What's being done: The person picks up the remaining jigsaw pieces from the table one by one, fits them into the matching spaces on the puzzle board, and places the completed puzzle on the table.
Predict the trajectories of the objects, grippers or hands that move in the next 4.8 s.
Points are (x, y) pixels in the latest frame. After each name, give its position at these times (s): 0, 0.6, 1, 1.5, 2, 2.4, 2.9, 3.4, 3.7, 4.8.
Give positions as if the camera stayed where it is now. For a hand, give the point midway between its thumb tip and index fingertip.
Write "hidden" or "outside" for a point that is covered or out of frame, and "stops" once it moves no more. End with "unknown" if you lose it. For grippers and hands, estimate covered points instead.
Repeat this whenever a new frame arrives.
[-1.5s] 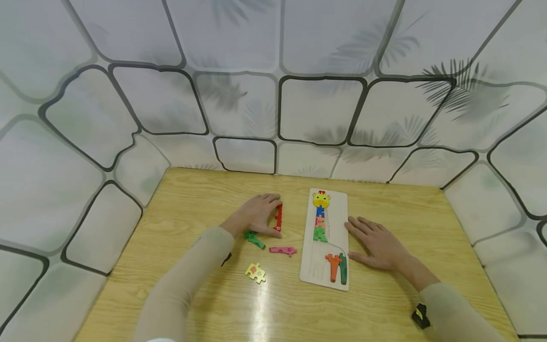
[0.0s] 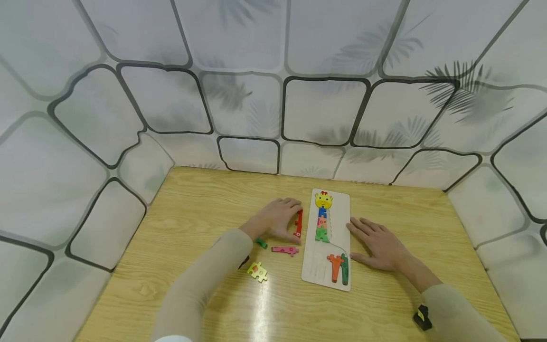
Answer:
long red puzzle piece: (299, 224) (307, 224) (311, 225) (317, 226) (320, 225) (320, 225) (322, 225) (324, 224) (326, 224) hidden

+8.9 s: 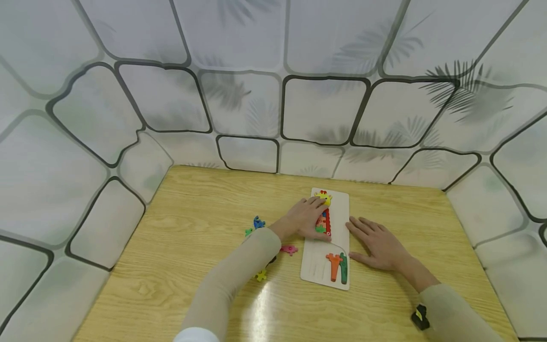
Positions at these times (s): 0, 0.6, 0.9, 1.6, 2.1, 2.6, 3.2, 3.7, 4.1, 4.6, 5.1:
left hand: (329, 221) (325, 220) (324, 221) (318, 224) (306, 221) (294, 219) (284, 220) (278, 223) (270, 228) (265, 240) (259, 254)

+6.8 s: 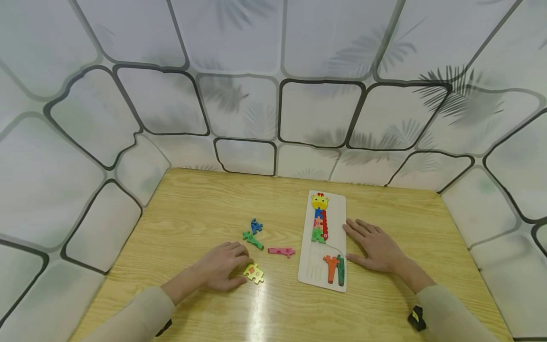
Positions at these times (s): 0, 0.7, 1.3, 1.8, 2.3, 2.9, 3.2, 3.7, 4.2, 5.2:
yellow spotted puzzle piece: (254, 274) (254, 273) (255, 274) (259, 273) (269, 272) (279, 270) (284, 268) (291, 264) (299, 262) (310, 256)
left hand: (250, 270) (251, 272) (251, 274) (255, 274) (264, 272) (273, 270) (278, 268) (286, 264) (294, 262) (305, 257)

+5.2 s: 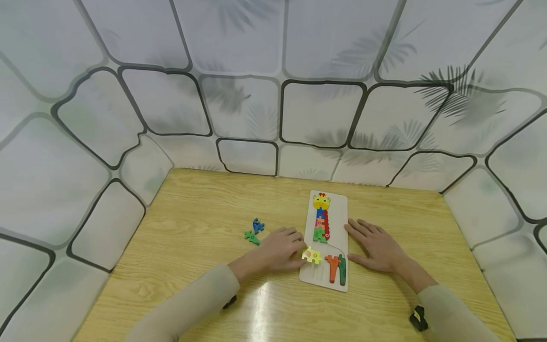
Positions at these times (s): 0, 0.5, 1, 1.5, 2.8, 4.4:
yellow spotted puzzle piece: (312, 256) (315, 254) (317, 250) (319, 248) stops
left hand: (306, 256) (310, 254) (312, 250) stops

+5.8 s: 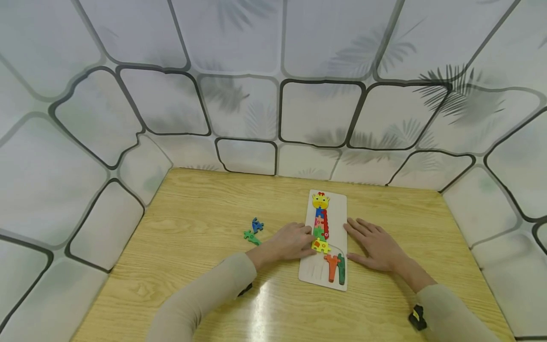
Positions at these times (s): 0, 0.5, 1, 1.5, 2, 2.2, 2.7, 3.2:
left hand: (314, 248) (312, 246) (303, 240) (297, 237) (286, 231) (281, 229) (269, 227) (262, 226)

